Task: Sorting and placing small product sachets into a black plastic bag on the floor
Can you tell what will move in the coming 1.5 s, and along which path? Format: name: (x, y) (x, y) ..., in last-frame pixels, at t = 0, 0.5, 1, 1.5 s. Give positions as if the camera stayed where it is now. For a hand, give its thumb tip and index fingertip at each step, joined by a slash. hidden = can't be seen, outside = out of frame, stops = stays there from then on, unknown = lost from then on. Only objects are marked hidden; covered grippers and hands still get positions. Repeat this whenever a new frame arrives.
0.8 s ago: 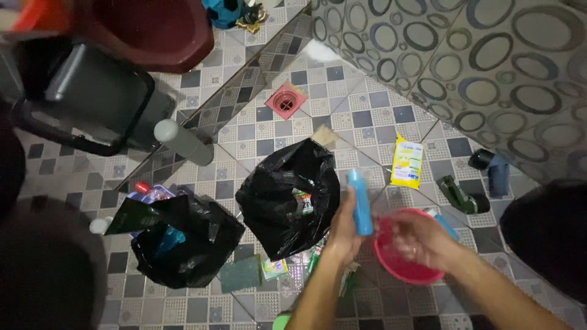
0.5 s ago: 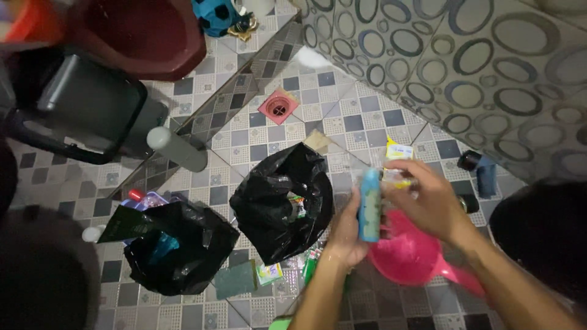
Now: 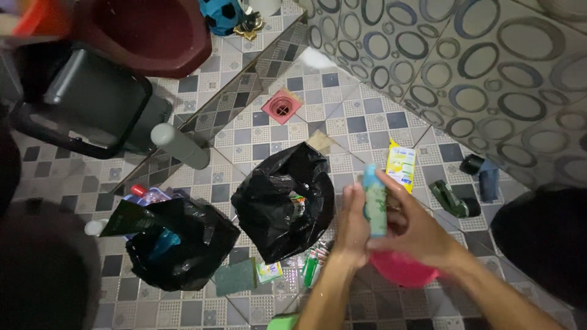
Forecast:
left hand: (353, 184)/(375, 189) (349, 185)/(366, 189) (356, 190)/(370, 193) (388, 210)/(391, 205)
right hand: (372, 248)/(377, 174) (383, 200)/(377, 172) (380, 215)/(388, 168) (401, 191)/(388, 176)

